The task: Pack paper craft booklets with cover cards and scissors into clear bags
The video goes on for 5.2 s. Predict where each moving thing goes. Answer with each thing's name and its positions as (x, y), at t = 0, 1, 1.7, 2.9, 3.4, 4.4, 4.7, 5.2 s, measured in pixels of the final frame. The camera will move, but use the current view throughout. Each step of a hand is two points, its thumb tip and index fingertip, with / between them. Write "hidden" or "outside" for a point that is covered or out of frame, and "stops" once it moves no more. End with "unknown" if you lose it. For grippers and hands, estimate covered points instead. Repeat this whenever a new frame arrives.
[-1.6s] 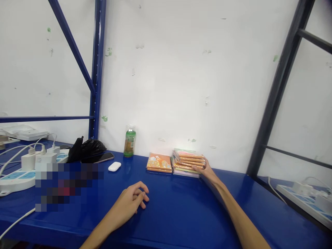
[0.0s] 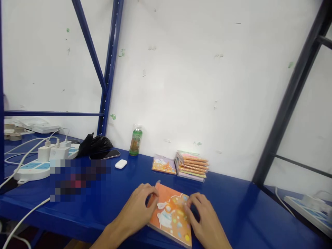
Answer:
orange paper booklet: (170, 214) (172, 193) (156, 196) (144, 186) (141, 188) (136, 182) stops
multicolored paper booklet: (164, 165) (164, 165) (164, 165) (164, 165) (164, 165) (161, 166) (165, 193) (180, 200)
rabbit cover card: (175, 216) (178, 195) (161, 198) (179, 197) (177, 199) (181, 202) stops
rabbit cover card: (167, 165) (167, 165) (167, 165) (167, 165) (167, 165) (166, 168) (172, 196) (187, 203)
clear plastic bag: (170, 214) (173, 193) (205, 202) (218, 198) stops
clear plastic bag: (164, 165) (164, 165) (164, 165) (164, 165) (164, 165) (160, 165) (166, 193) (180, 200)
small orange scissors: (176, 203) (178, 184) (159, 191) (181, 191) (176, 197) stops
small orange scissors: hidden hidden hidden hidden hidden hidden (172, 180) (185, 185)
purple sheet with dress outline: (163, 164) (163, 164) (163, 164) (163, 164) (163, 164) (160, 165) (163, 192) (177, 200)
left hand: (155, 197)/(159, 198) (154, 186)/(150, 200) (151, 188)/(142, 192) (138, 183)/(134, 180) (129, 178)/(126, 184) (134, 163)/(138, 165) (154, 186)/(151, 175) (160, 185)/(155, 178)
right hand: (185, 206)/(183, 210) (185, 187)/(187, 190) (214, 195)/(213, 194) (188, 189)/(187, 192) (187, 184)/(186, 181) (182, 175)/(168, 166) (188, 192)/(182, 180) (190, 183)/(183, 183)

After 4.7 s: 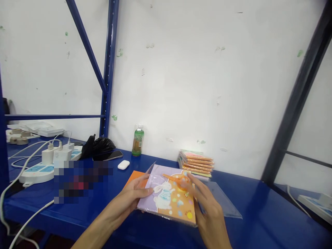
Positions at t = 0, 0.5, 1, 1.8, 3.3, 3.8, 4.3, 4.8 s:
multicolored paper booklet: (168, 194) (184, 201) (181, 202) (166, 191) (172, 203) (153, 175) (159, 180) (186, 197)
rabbit cover card: (175, 197) (192, 204) (190, 205) (173, 194) (204, 199) (215, 200) (228, 201) (228, 201)
clear plastic bag: (168, 194) (183, 201) (182, 202) (228, 205) (247, 214) stops
small orange scissors: (175, 180) (189, 185) (186, 186) (171, 180) hidden hidden hidden hidden
purple sheet with dress outline: (166, 193) (182, 200) (179, 201) (164, 191) (171, 202) (153, 175) (159, 180) (186, 197)
left hand: (155, 187)/(153, 175) (162, 185)/(158, 178) (164, 188)/(164, 197) (157, 186)/(157, 185) (161, 191)/(164, 191) (146, 173)/(146, 169) (152, 177)/(153, 175) (170, 194)/(172, 184)
right hand: (193, 192)/(186, 180) (194, 182)/(187, 183) (195, 181)/(184, 184) (244, 190)/(249, 193) (200, 185)/(197, 196) (227, 190)/(231, 198) (214, 181)/(207, 190) (195, 192)/(193, 174)

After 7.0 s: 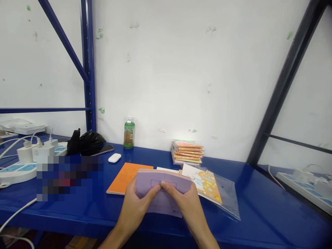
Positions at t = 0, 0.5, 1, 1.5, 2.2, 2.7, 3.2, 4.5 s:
purple sheet with dress outline: (163, 194) (164, 195) (165, 195) (164, 195) (165, 196) (165, 196) (162, 195) (157, 197)
left hand: (160, 182)/(156, 179) (162, 182)/(156, 179) (162, 182)/(157, 177) (162, 183)/(156, 177) (162, 183)/(157, 176) (161, 183)/(158, 179) (149, 181)/(144, 172) (140, 174)/(138, 184)

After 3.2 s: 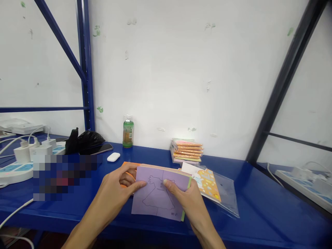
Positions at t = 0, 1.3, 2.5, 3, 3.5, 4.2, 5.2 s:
purple sheet with dress outline: (160, 194) (155, 196) (110, 164) (136, 162) (154, 165) hidden hidden
left hand: (147, 179)/(142, 171) (137, 173)/(136, 183) (95, 155)/(90, 154) (123, 160)/(120, 159) (125, 165)/(140, 159) (157, 178)/(153, 176) (161, 182)/(155, 179)
right hand: (164, 178)/(164, 174) (165, 179)/(164, 175) (168, 176)/(168, 173) (171, 178)/(170, 170) (165, 179)/(169, 168) (169, 174)/(172, 175) (214, 177)/(221, 195)

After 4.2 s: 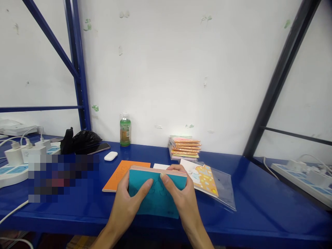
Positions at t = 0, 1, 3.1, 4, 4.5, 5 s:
rabbit cover card: (201, 178) (200, 177) (173, 195) (172, 193) stops
clear plastic bag: (222, 187) (222, 187) (222, 187) (212, 181) (213, 184) (224, 166)
left hand: (153, 176)/(149, 174) (157, 180)/(151, 177) (167, 193)/(162, 181) (168, 191)/(162, 182) stops
right hand: (165, 172)/(169, 172) (211, 173)/(219, 190) (176, 203)/(174, 201) (213, 176)/(221, 185) (224, 177)/(231, 188) (241, 158)/(243, 165)

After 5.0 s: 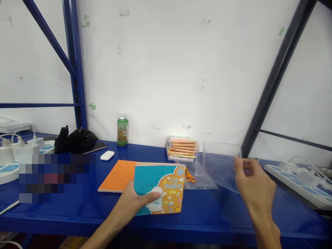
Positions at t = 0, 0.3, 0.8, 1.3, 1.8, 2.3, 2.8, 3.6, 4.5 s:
multicolored paper booklet: (159, 190) (158, 189) (141, 176) (141, 178) (142, 180) (141, 179) (138, 173) (170, 163) (159, 190)
rabbit cover card: (168, 192) (167, 191) (152, 176) (151, 180) (152, 182) (151, 181) (151, 174) (169, 177) (156, 199)
clear plastic bag: (220, 166) (222, 162) (199, 177) (201, 181) (201, 177) (199, 178) (190, 166) (171, 205) (159, 191)
left hand: (163, 190)/(160, 182) (161, 187)/(160, 178) (147, 173)/(141, 161) (146, 174)/(141, 160) (146, 176)/(141, 160) (144, 176)/(144, 164) (145, 174)/(142, 167) (149, 188)/(138, 155) (148, 181)/(145, 169)
right hand: (236, 158)/(238, 166) (241, 154)/(239, 159) (217, 173)/(212, 171) (221, 170)/(210, 176) (218, 164)/(212, 173) (210, 163)/(206, 169) (200, 165)/(209, 148) (182, 175)/(175, 170) (172, 175)/(166, 172)

